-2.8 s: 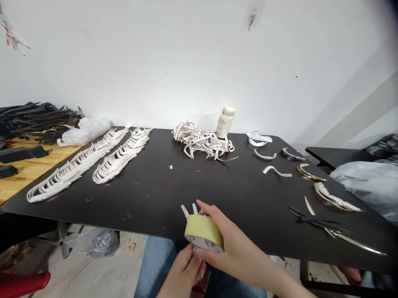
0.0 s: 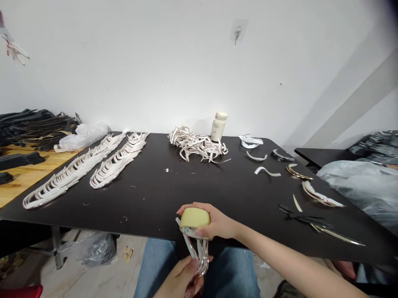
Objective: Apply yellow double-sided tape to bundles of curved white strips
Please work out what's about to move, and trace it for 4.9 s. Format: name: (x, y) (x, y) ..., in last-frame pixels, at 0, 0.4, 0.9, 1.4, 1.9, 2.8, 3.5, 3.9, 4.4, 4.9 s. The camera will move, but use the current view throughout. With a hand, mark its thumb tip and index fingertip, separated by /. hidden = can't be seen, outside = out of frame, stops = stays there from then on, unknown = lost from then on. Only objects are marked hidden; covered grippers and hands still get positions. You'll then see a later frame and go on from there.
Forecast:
yellow tape roll: (195, 222) (198, 222) (208, 222) (210, 215) (216, 205) (218, 230) (212, 242) (213, 246) (213, 239) (209, 228)
bundle of curved white strips: (199, 255) (205, 257) (209, 253) (207, 249) (205, 247) (206, 250) (205, 256) (205, 257) (206, 256) (207, 252)
left hand: (199, 255)/(212, 264) (208, 269)/(214, 277) (212, 262)/(218, 272) (207, 254)/(214, 266) (207, 250)/(213, 264) (207, 251)/(213, 261) (211, 252)/(212, 258) (211, 254)/(213, 264) (210, 253)/(214, 272) (209, 252)/(217, 261)
right hand: (195, 235)/(181, 213) (197, 233)/(184, 211) (207, 228)/(194, 209) (208, 217)/(196, 199) (215, 211)/(204, 194) (222, 242)/(202, 215) (215, 258)/(197, 222) (215, 266)/(198, 229) (216, 253)/(198, 222) (214, 241)/(199, 212)

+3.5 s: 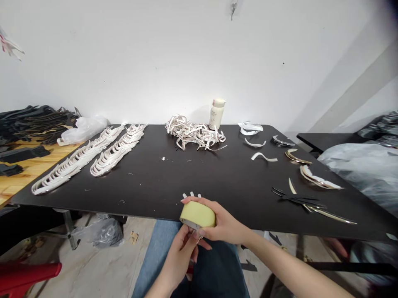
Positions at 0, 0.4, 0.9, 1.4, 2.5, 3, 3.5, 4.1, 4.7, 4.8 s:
yellow tape roll: (198, 217) (199, 222) (199, 215) (197, 207) (199, 187) (197, 186) (194, 190) (195, 194) (195, 209) (197, 211)
bundle of curved white strips: (195, 232) (194, 233) (196, 232) (197, 229) (197, 225) (198, 224) (198, 225) (198, 229) stops
left hand: (200, 228)/(202, 234) (199, 229)/(202, 239) (198, 229)/(203, 245) (198, 228)/(206, 236) (196, 228)/(203, 240) (196, 229)/(206, 234) (197, 230)/(206, 235) (197, 230)/(206, 234) (195, 228)/(205, 237) (195, 228)/(204, 239)
right hand: (199, 230)/(185, 201) (199, 238)/(186, 207) (200, 226)/(186, 200) (199, 216)/(187, 192) (199, 197)/(190, 179) (197, 194)/(190, 178) (195, 195)/(187, 178) (197, 204)/(186, 185) (197, 224)/(185, 194) (197, 230)/(186, 198)

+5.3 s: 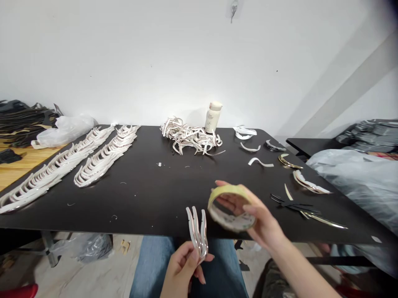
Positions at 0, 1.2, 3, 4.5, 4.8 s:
yellow tape roll: (232, 209) (227, 177) (227, 177) (186, 221) (182, 232)
bundle of curved white strips: (199, 238) (200, 257) (188, 232) (183, 241) (183, 246)
left hand: (199, 248)/(207, 253) (200, 262)/(206, 264) unknown
right hand: (236, 208)/(223, 194) (209, 265)/(220, 279) (196, 235)/(195, 253) (192, 223)/(176, 220) (185, 237)/(170, 239)

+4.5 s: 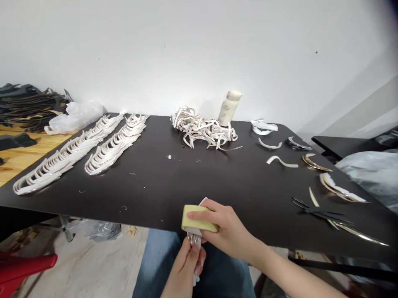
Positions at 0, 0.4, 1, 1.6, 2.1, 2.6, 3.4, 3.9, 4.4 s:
yellow tape roll: (200, 220) (195, 231) (197, 224) (205, 227) (202, 227) (201, 224) (213, 218) (219, 215) (225, 214)
bundle of curved white strips: (195, 239) (195, 244) (193, 241) (194, 239) (195, 237) (193, 237) (194, 232) (195, 229) hidden
left hand: (200, 238)/(203, 251) (199, 240)/(200, 257) (202, 239)/(206, 247) (201, 240)/(205, 241) (200, 242)/(203, 242) (200, 240)/(203, 244) stops
right hand: (205, 222)/(189, 217) (198, 236)/(183, 237) (206, 226)/(188, 218) (202, 233)/(186, 219) (202, 236)/(185, 218) (203, 230)/(188, 215) (211, 219)/(200, 207) (214, 214)/(206, 202) (221, 205)/(216, 198)

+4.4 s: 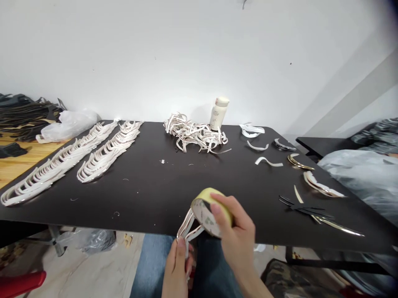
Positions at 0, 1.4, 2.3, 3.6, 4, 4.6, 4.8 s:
yellow tape roll: (211, 213) (206, 208) (204, 207) (190, 222) (192, 217) (196, 210) (210, 202)
bundle of curved white strips: hidden hidden (189, 231) (181, 234) (181, 233) (185, 231) (188, 227)
right hand: (209, 205)/(205, 199) (204, 201)/(201, 196) (202, 198)/(199, 193) (184, 223)/(180, 215) (188, 214)/(184, 207) (190, 209)/(186, 203) (204, 195)/(201, 189)

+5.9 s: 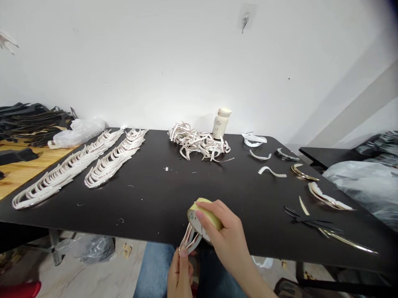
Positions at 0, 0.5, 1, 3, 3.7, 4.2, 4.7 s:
yellow tape roll: (205, 219) (210, 227) (209, 227) (240, 209) hidden hidden hidden
bundle of curved white strips: (190, 240) (188, 242) (188, 241) (113, 213) (48, 197) (81, 184) (106, 175)
left hand: (183, 247)/(197, 253) (184, 246)/(195, 251) (185, 246)/(194, 251) (108, 221)/(107, 224) (54, 194)/(57, 195) unknown
right hand: (198, 213)/(193, 209) (203, 219)/(197, 215) (201, 218)/(196, 213) (245, 193)/(233, 196) unknown

